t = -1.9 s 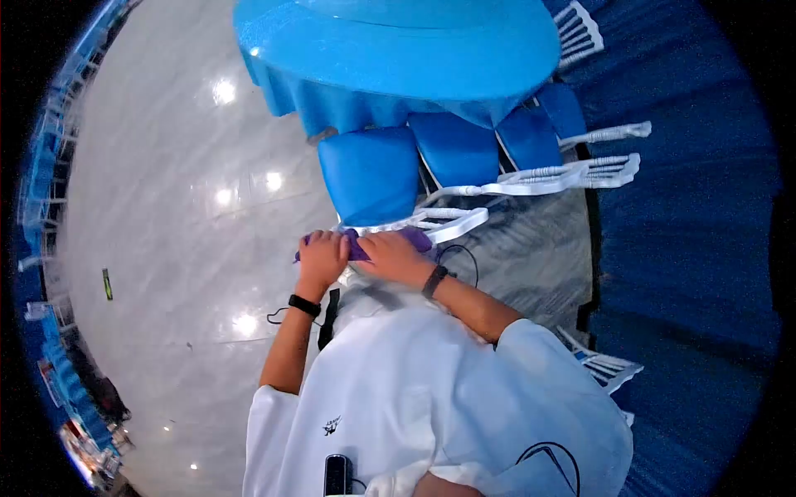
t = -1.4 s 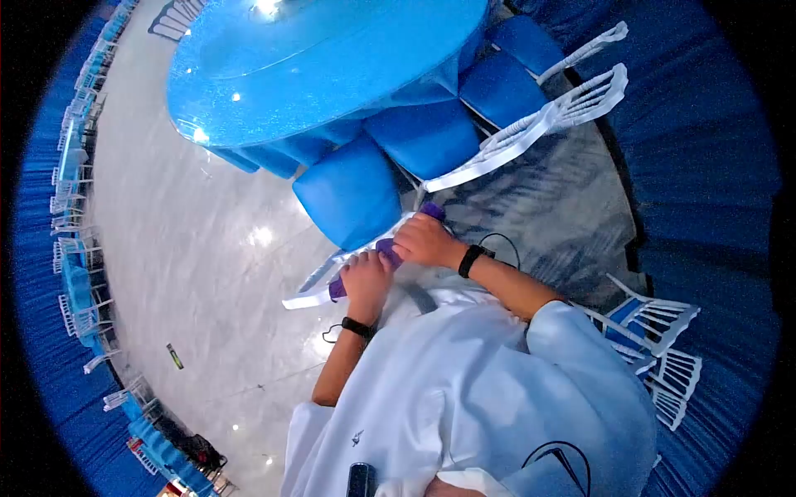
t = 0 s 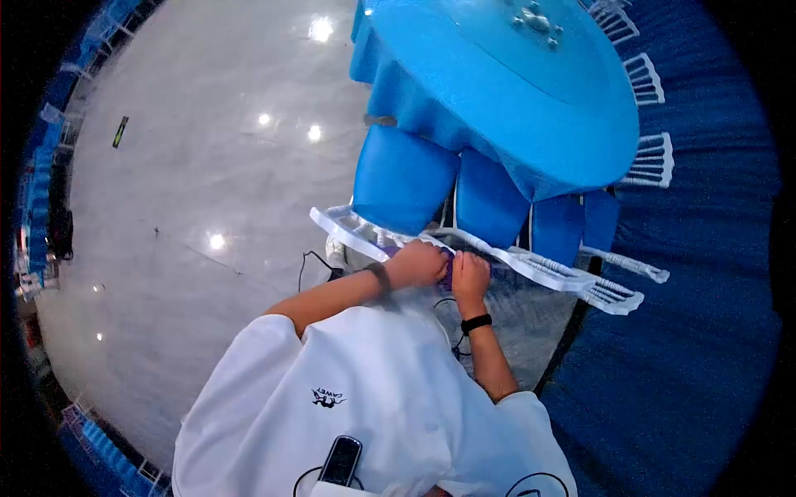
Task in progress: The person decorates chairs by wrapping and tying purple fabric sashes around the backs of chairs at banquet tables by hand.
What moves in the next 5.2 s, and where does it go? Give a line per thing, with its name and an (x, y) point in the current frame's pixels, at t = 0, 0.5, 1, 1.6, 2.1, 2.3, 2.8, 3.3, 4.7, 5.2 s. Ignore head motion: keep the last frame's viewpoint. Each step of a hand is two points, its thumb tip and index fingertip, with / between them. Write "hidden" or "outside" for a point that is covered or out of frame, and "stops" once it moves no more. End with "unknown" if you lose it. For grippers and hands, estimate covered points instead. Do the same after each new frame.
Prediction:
purple cloth: (448, 263) (358, 241) (403, 261) (444, 266) (359, 245) (333, 225) (400, 256) (459, 274) (361, 239) (454, 269)
left hand: (443, 265)/(434, 261) (348, 224)/(341, 224) (398, 243)/(389, 244) (439, 263)/(431, 259) (347, 225)/(340, 226) (322, 203)/(319, 208) (398, 241)/(384, 246) (457, 267)/(444, 268) (354, 227)/(348, 220) (458, 271)/(445, 267)
right hand: (458, 253)/(461, 262) (371, 238)/(378, 242) (412, 263)/(418, 262) (462, 260)/(464, 263) (375, 244)/(386, 251) (339, 233)/(353, 233) (412, 270)/(417, 256) (467, 263)/(469, 262) (374, 256)/(380, 244) (470, 266)/(470, 264)

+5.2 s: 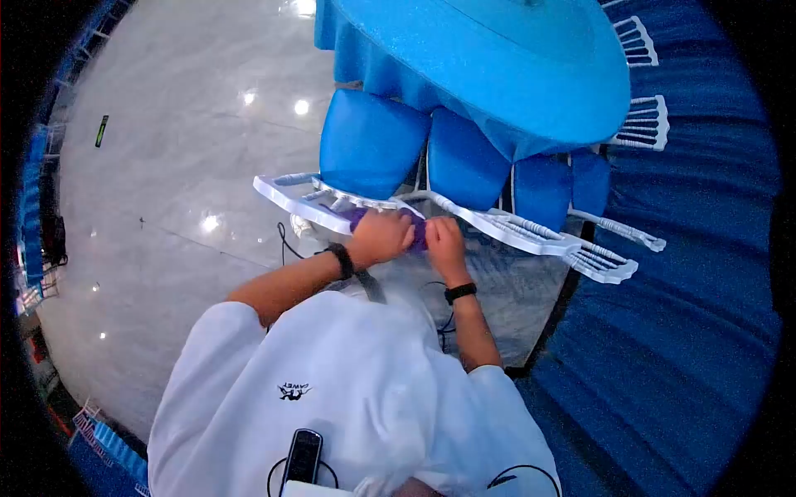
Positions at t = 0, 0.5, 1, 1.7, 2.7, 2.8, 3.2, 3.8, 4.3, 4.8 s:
purple cloth: (408, 229) (414, 227) (340, 213) (277, 177) (402, 220) (412, 224) (384, 220) (386, 222) (419, 226) (398, 223)
left hand: (410, 230)/(398, 227) (418, 237)/(409, 226) (337, 220)/(332, 210) (263, 165)/(273, 171) (407, 237)/(398, 228) (412, 240)/(407, 226) (385, 245)/(387, 221) (384, 246)/(389, 222) (423, 243)/(420, 222) (402, 236)/(398, 222)
right hand: (427, 225)/(429, 223) (441, 216)/(433, 217) (354, 203)/(362, 209) (267, 181)/(275, 179) (415, 235)/(415, 224) (428, 236)/(428, 223) (392, 227)/(395, 220) (392, 227)/(396, 223) (435, 229)/(440, 223) (400, 236)/(400, 223)

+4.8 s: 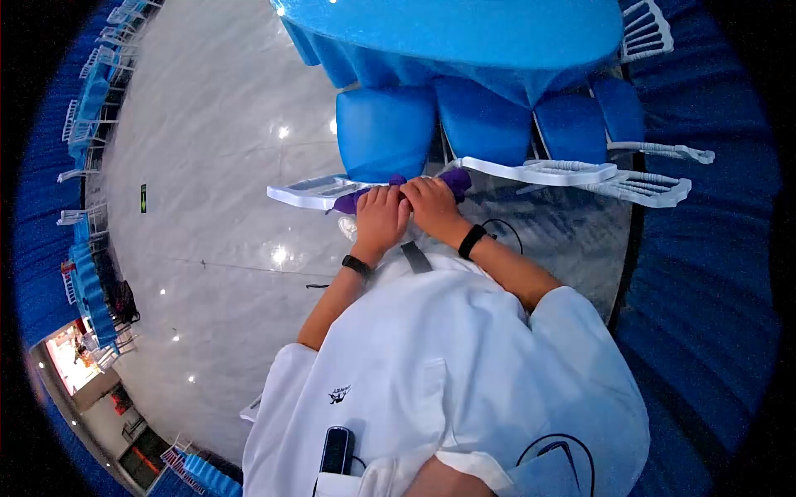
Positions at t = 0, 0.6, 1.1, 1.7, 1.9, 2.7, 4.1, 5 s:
purple cloth: (400, 190) (402, 192) (423, 186) (359, 194) (328, 193) (307, 191) (321, 194) (329, 200)
left hand: (406, 202)/(399, 189) (408, 206)/(403, 193) (437, 190)/(430, 186) (352, 206)/(350, 192) (321, 199)/(320, 188) (299, 183)/(299, 183) (308, 206)/(312, 192) (290, 196)/(289, 193)
right hand: (407, 203)/(404, 190) (412, 198)/(409, 190) (449, 192)/(443, 182) (365, 204)/(363, 194) (329, 206)/(328, 195) (298, 198)/(299, 190) (316, 196)/(322, 195) (296, 189)/(300, 193)

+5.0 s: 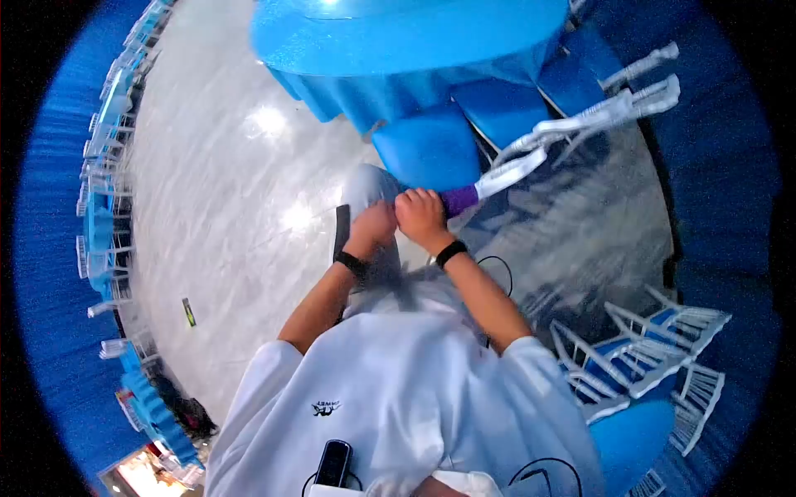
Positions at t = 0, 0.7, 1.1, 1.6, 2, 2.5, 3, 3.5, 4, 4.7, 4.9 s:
purple cloth: (438, 205) (455, 199) (455, 196) (444, 200) (412, 210) (426, 208) (407, 212) (424, 209) (412, 211) (413, 206) (425, 206)
left hand: (395, 217)/(389, 217) (412, 223)/(411, 200) (421, 225)/(416, 206) (426, 223)/(421, 208) (401, 221)/(390, 208) (418, 214)/(404, 204) (393, 199)/(383, 195) (414, 199)/(410, 202) (401, 200)/(397, 205) (398, 209)/(392, 212) (419, 207)/(415, 202)
right hand: (402, 205)/(407, 208) (436, 204)/(442, 201) (429, 205)/(436, 205) (441, 199)/(446, 199) (424, 201)/(421, 193) (441, 214)/(443, 196) (412, 204)/(418, 200) (438, 196)/(443, 196) (419, 207)/(422, 202) (414, 208)/(420, 210) (438, 201)/(442, 202)

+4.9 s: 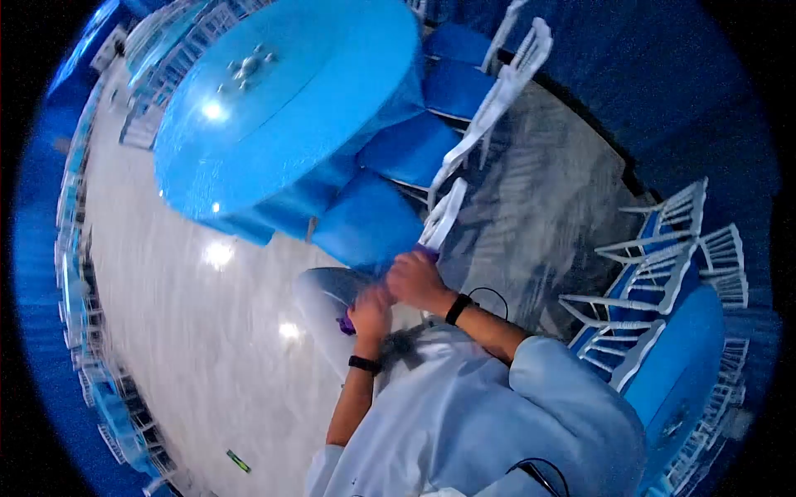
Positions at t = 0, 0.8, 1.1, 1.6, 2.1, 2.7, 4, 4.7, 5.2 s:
purple cloth: (387, 291) (433, 236) (394, 284) (401, 281) (443, 227) (391, 283) (413, 268) (412, 268) (443, 218)
left hand: (382, 293)/(377, 290) (428, 259)/(421, 240) (390, 305)/(383, 295) (406, 300)/(391, 285) (442, 251)/(428, 230) (385, 306)/(372, 302) (410, 291)/(395, 283) (414, 293)/(403, 281) (450, 239)/(434, 230)
right hand: (395, 281)/(399, 280) (436, 207)/(435, 204) (405, 263)/(409, 259) (412, 268)/(412, 261) (447, 190)/(451, 166) (385, 290)/(387, 287) (411, 251)/(409, 250) (415, 249)/(417, 245) (439, 187)/(439, 185)

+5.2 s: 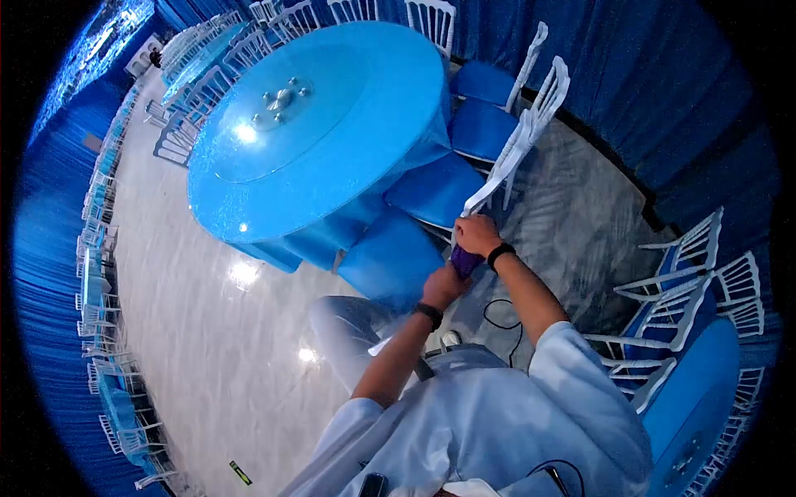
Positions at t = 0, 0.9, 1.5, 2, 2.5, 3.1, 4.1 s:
purple cloth: (463, 260) (415, 321) (446, 289) (436, 300) (401, 327) (432, 308) (404, 330)
left hand: (468, 280)/(453, 270) (408, 338)/(398, 328) (443, 315)/(429, 303) (429, 325)/(419, 313) (392, 353)/(384, 336) (427, 324)/(417, 313) (402, 345)/(390, 333)
right hand: (460, 230)/(460, 228) (426, 298)/(430, 295) (450, 258)/(453, 258) (439, 275)/(445, 273) (396, 318)/(401, 317) (432, 281)/(434, 278) (403, 312)/(408, 309)

